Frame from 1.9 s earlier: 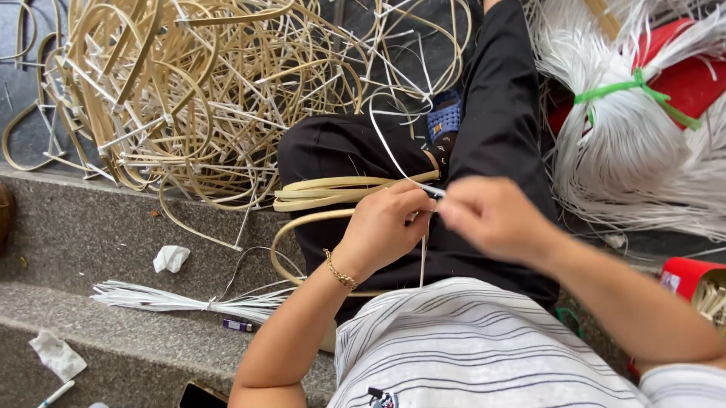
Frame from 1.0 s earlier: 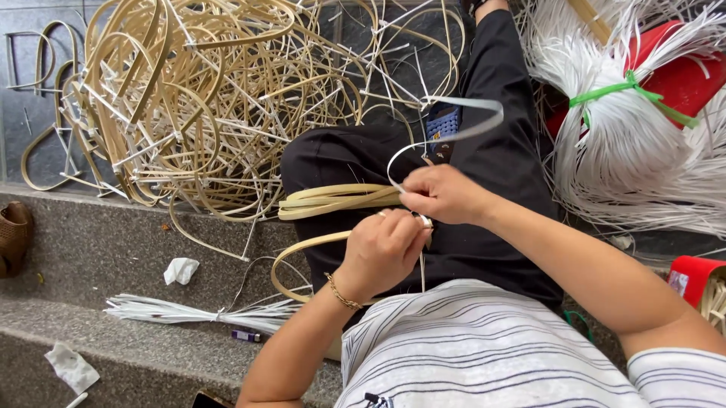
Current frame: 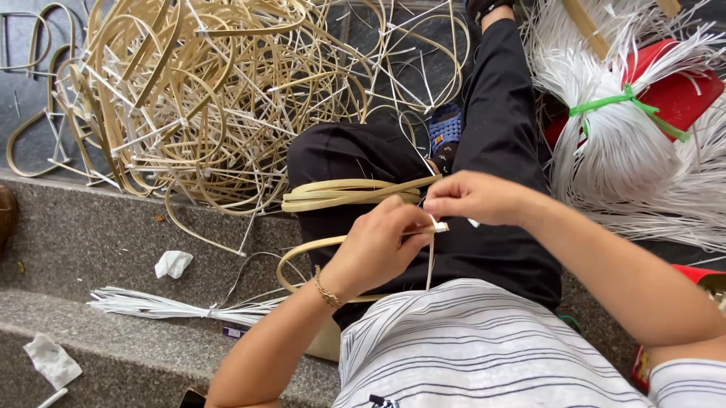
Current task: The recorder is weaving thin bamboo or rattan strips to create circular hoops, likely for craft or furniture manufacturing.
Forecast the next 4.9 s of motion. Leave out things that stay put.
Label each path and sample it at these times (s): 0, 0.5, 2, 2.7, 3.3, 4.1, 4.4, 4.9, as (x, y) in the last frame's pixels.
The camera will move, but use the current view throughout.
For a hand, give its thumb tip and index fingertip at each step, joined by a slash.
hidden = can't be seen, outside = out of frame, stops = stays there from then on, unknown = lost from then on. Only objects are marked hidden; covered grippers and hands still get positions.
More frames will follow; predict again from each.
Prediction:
bent bamboo strip hoop: (288, 256) (285, 260) (277, 251) (289, 241) (290, 236) (317, 319) (318, 312) (322, 293)
white plastic binding strip: (417, 150) (433, 206) (502, 158) (466, 145) (519, 186) (453, 107) (499, 132) (475, 136)
left hand: (428, 233)/(428, 222) (425, 233)/(427, 228) (408, 207)/(393, 206) (405, 214)/(406, 203) (415, 227)/(423, 218) (385, 190)/(395, 191) (377, 187)/(387, 183) (392, 195)/(387, 191)
right hand: (430, 209)/(434, 217) (430, 204)/(440, 206) (436, 190)/(440, 214) (412, 247)/(419, 244) (413, 196)/(409, 221) (425, 176)/(405, 175) (436, 195)/(412, 200) (411, 235)/(403, 229)

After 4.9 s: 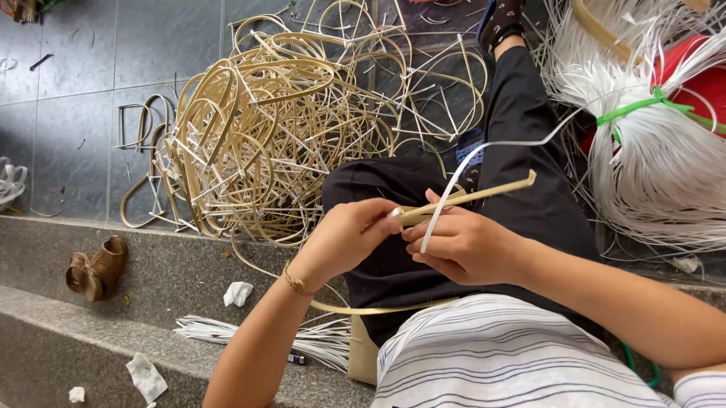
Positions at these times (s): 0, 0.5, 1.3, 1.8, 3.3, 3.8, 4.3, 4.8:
bent bamboo strip hoop: (340, 311) (313, 309) (323, 311) (326, 313) (334, 308) (327, 307) (325, 310) (434, 266)
white plastic binding strip: (471, 155) (536, 192) (555, 207) (498, 262) (408, 214) (407, 229) (504, 219) (401, 251)
left hand: (399, 218)/(396, 214) (332, 186)/(325, 199) (383, 232)/(373, 231) (389, 234)/(381, 234) (386, 240)/(375, 237) (387, 247)/(383, 244) (385, 227)/(371, 224) (399, 268)/(388, 261)
right hand: (419, 253)/(413, 248) outside/(714, 209) (415, 254)/(419, 263) (433, 221)/(431, 248) (422, 206)/(427, 220) (418, 227)/(414, 241) (429, 267)/(410, 255) (408, 250)/(410, 254)

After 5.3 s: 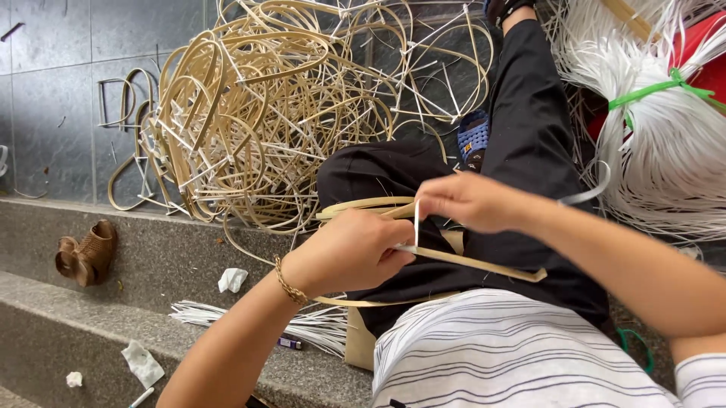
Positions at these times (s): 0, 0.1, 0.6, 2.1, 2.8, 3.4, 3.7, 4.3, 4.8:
bent bamboo strip hoop: (336, 301) (338, 306) (337, 304) (344, 302) (347, 306) (332, 307) (317, 313) (361, 306) (305, 269)
white plastic binding strip: (417, 221) (421, 217) (422, 216) (432, 230) (566, 192) (523, 276) (529, 215) (537, 185) (519, 157)
left hand: (412, 256)/(407, 248) (409, 254)/(401, 247) (404, 246)/(406, 238) (421, 258)/(417, 251) (422, 247)/(405, 245) (414, 230)/(405, 230) (385, 198)/(372, 206) (410, 262)/(391, 263) (434, 289)/(416, 283)
right hand: (423, 215)/(420, 227) (432, 212)/(428, 222) (436, 217)/(432, 226) (439, 235)/(436, 250) (460, 253)/(446, 253) (443, 271)/(434, 262) (640, 287)/(598, 227) (585, 223)/(597, 214) (457, 256)/(465, 268)

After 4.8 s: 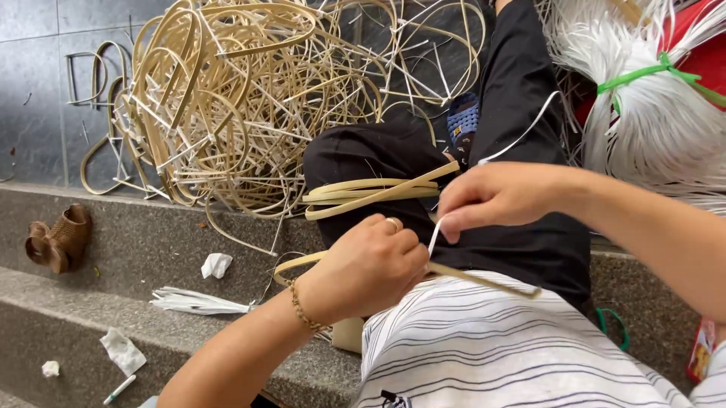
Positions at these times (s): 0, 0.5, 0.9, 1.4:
bent bamboo strip hoop: (293, 263) (289, 263) (286, 265) (281, 273)
white plastic binding strip: (510, 145) (426, 243) (555, 173) (540, 183)
left hand: (426, 280)/(408, 274) (404, 237)/(395, 241) (417, 244)/(398, 243) (415, 236)/(399, 240)
right hand: (448, 247)/(456, 258) (446, 271)/(447, 276) (442, 249)/(438, 251) (443, 232)/(448, 243)

